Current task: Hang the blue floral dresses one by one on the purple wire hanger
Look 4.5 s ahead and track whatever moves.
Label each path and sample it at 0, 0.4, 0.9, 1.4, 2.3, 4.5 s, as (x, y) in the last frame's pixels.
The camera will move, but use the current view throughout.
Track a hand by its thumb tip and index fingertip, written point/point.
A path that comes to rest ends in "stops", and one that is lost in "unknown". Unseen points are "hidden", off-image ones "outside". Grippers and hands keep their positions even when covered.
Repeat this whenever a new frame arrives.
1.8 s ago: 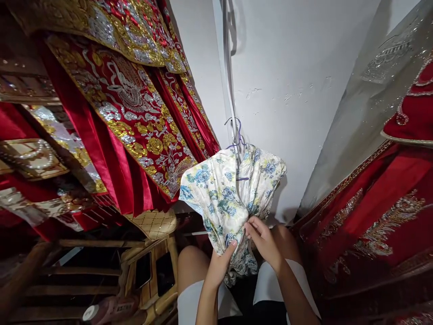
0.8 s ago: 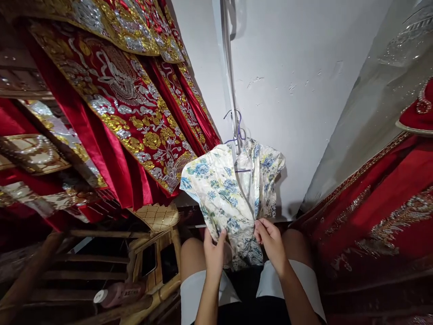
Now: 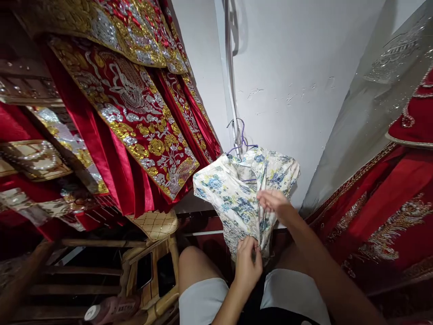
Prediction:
blue floral dress: (244, 199) (246, 200) (246, 192) (251, 210) (262, 245) (245, 208)
left hand: (254, 247)/(257, 252) (249, 221)/(252, 214) (208, 156)/(211, 159) (207, 213)/(209, 217) (251, 231)/(253, 237) (182, 175)/(201, 169)
right hand: (254, 192)/(257, 199) (248, 162)/(248, 170) (247, 180)/(258, 189) (265, 223)/(268, 237) (256, 222)/(252, 221) (288, 162)/(271, 168)

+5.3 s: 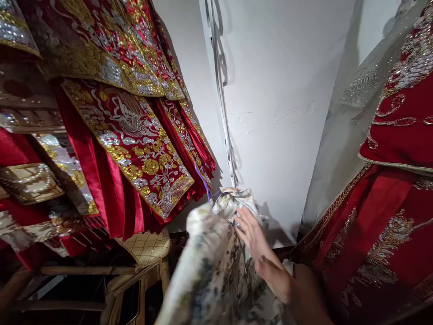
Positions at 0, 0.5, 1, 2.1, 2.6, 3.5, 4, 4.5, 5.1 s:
blue floral dress: (220, 253) (227, 227) (230, 220) (236, 213) (244, 217) (228, 207) (243, 227) (258, 258) (239, 245)
right hand: (262, 263)/(245, 214) (262, 253)/(254, 244) (248, 246)/(247, 261) (247, 263)/(248, 275) (232, 175)/(231, 181) (237, 232)/(237, 242) (244, 267)/(248, 284) (260, 231)/(255, 256) (247, 201)/(239, 196)

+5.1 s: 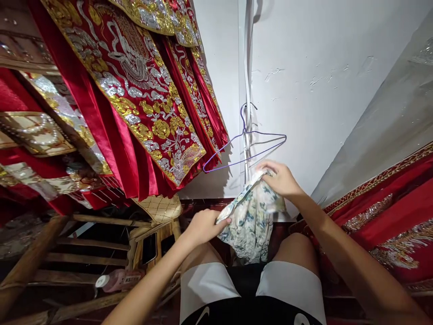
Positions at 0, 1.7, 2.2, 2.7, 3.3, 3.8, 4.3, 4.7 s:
blue floral dress: (250, 217) hidden (254, 185) (231, 235) (203, 238) (206, 242) (250, 197) (239, 188)
purple wire hanger: (244, 149) (244, 149) (244, 149) (230, 175) (213, 207) (221, 213) (272, 145) (249, 152)

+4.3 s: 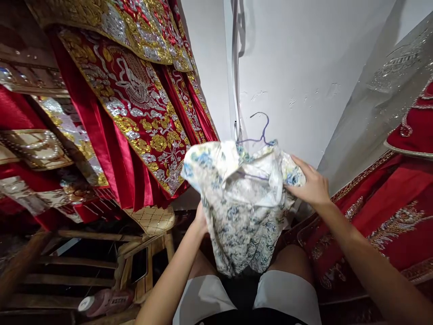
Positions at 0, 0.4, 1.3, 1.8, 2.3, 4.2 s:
blue floral dress: (242, 203) (232, 195) (233, 203) (239, 194) (243, 198) (246, 242)
purple wire hanger: (258, 155) (240, 161) stops
left hand: (210, 189)/(222, 191) (229, 222)/(225, 213) (224, 229)/(221, 222) (244, 232)/(244, 229) (253, 236)/(253, 241) (270, 244)/(275, 249)
right hand: (283, 180)/(288, 156) (270, 182)/(273, 161) (247, 225)/(251, 237) (244, 230)/(248, 241) (248, 159)/(248, 165) (264, 205)/(248, 219)

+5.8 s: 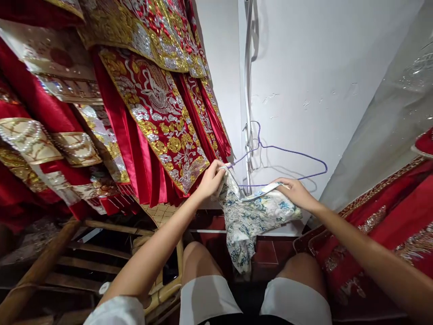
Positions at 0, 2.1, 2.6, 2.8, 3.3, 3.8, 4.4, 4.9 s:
blue floral dress: (252, 215) (228, 235) (243, 194) (245, 203) (244, 202) (255, 197) (254, 201) (250, 199)
purple wire hanger: (269, 165) hidden hidden (251, 161) stops
right hand: (274, 185)/(270, 186) (235, 253)/(236, 208) (260, 242)/(266, 217) (261, 238)/(260, 232) (252, 235)/(253, 251) (251, 231)/(253, 247) (251, 167)/(250, 180) (253, 171)/(254, 184)

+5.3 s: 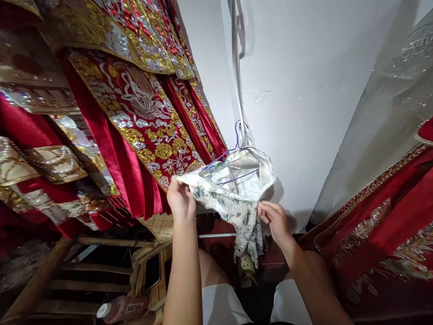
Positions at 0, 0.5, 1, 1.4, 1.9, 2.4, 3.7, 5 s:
blue floral dress: (237, 194) (256, 225) (280, 243) (269, 245) (260, 234) (255, 229) (260, 228) (252, 222)
right hand: (256, 202)/(258, 215) (271, 242)/(277, 262) (287, 224)/(275, 224) (261, 224)/(252, 218) (276, 184)/(266, 170) (283, 188)/(269, 175) (293, 195)/(273, 177) (285, 192)/(282, 194)

